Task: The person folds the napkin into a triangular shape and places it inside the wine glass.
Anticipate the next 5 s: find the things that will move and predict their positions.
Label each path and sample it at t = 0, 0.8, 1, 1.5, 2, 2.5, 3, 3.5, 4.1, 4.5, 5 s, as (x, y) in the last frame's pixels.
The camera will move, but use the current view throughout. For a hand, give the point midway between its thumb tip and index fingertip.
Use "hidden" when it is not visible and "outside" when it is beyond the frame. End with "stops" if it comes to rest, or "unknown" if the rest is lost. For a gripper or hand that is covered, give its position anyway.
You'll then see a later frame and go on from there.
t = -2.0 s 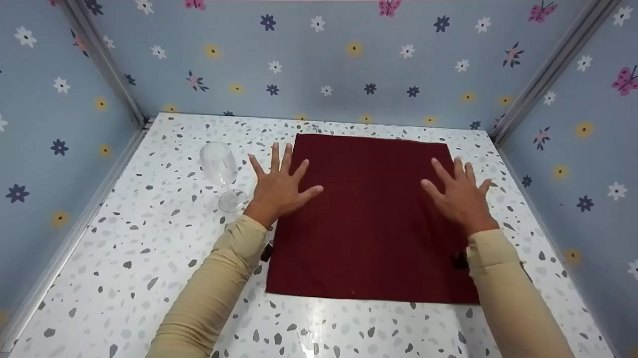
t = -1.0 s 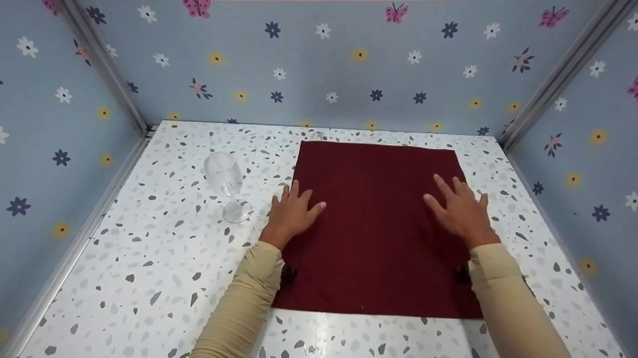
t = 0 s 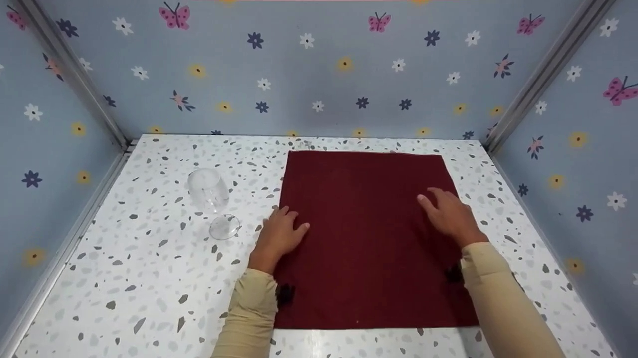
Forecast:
right hand: (417, 189) (414, 192) (412, 191) (410, 192) (418, 187) (425, 184) (431, 183) (431, 183) (434, 172) (437, 172) (430, 178)

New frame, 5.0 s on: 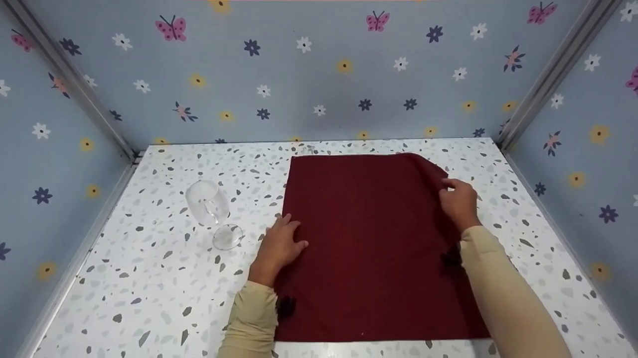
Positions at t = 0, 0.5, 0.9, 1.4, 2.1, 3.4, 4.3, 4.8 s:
right hand: (438, 180) (436, 185) (432, 189) (428, 188) (420, 185) (407, 193) (396, 208) (390, 212)

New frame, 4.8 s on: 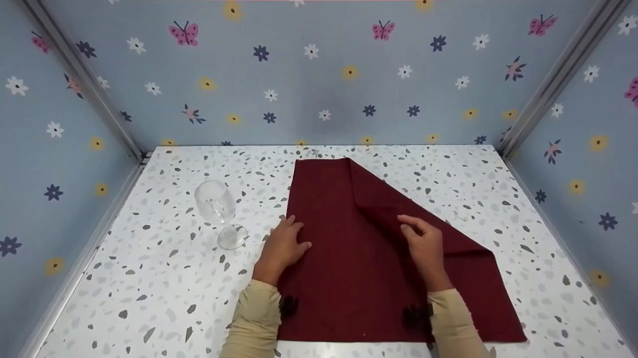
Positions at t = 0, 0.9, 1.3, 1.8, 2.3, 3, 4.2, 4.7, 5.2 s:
dark red cloth napkin: (382, 248) (379, 251) (379, 251) (379, 254) (377, 256) (375, 258) (369, 261) stops
left hand: (299, 229) (295, 240) (292, 243) (290, 238) (292, 239) stops
right hand: (393, 215) (383, 223) (381, 226) (371, 233) (360, 238) (344, 245) (328, 259) (319, 270) (310, 283)

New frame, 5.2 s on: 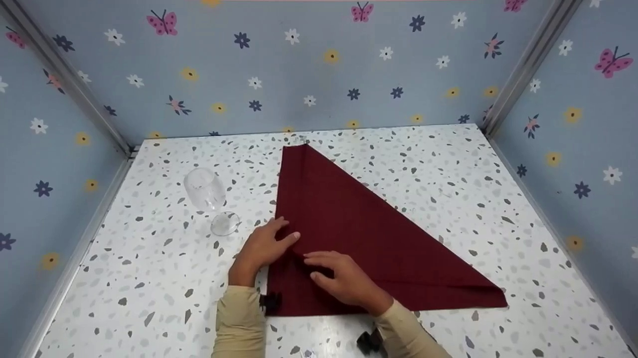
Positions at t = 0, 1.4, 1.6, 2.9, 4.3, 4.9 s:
right hand: (301, 262) (289, 287) (287, 288) (276, 292) (277, 314) (273, 315)

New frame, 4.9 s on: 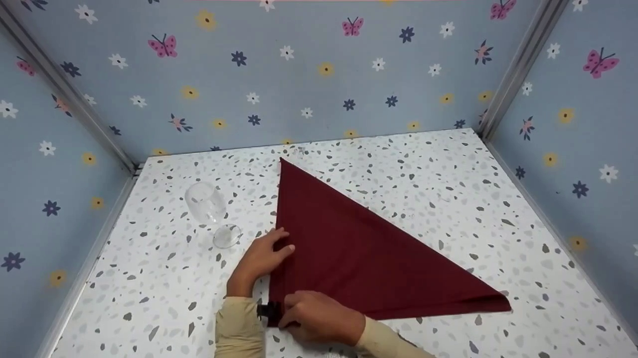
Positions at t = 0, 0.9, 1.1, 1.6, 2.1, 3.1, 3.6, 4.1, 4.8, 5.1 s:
right hand: (276, 326) (282, 319) (282, 317) (282, 318) (292, 304) (334, 267) (349, 258) (368, 248) (390, 245) (390, 242)

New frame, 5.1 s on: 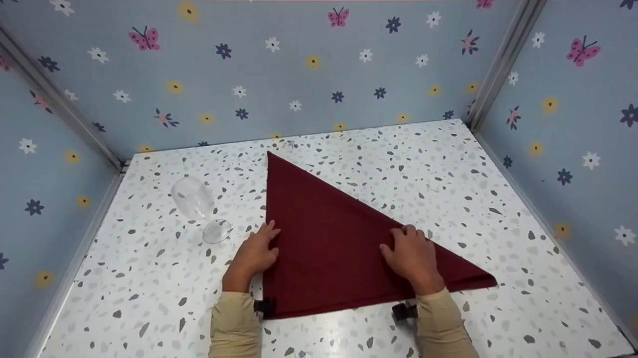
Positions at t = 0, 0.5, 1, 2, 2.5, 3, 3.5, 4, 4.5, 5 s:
dark red cloth napkin: (338, 246) (339, 241) (339, 242) (343, 233) (343, 232) (344, 225) (343, 224) (345, 222) (347, 217) (350, 216)
left hand: (271, 234) (273, 233) (272, 232) (280, 235) (281, 234) (287, 237) (289, 239) (291, 239) (299, 239) (300, 241)

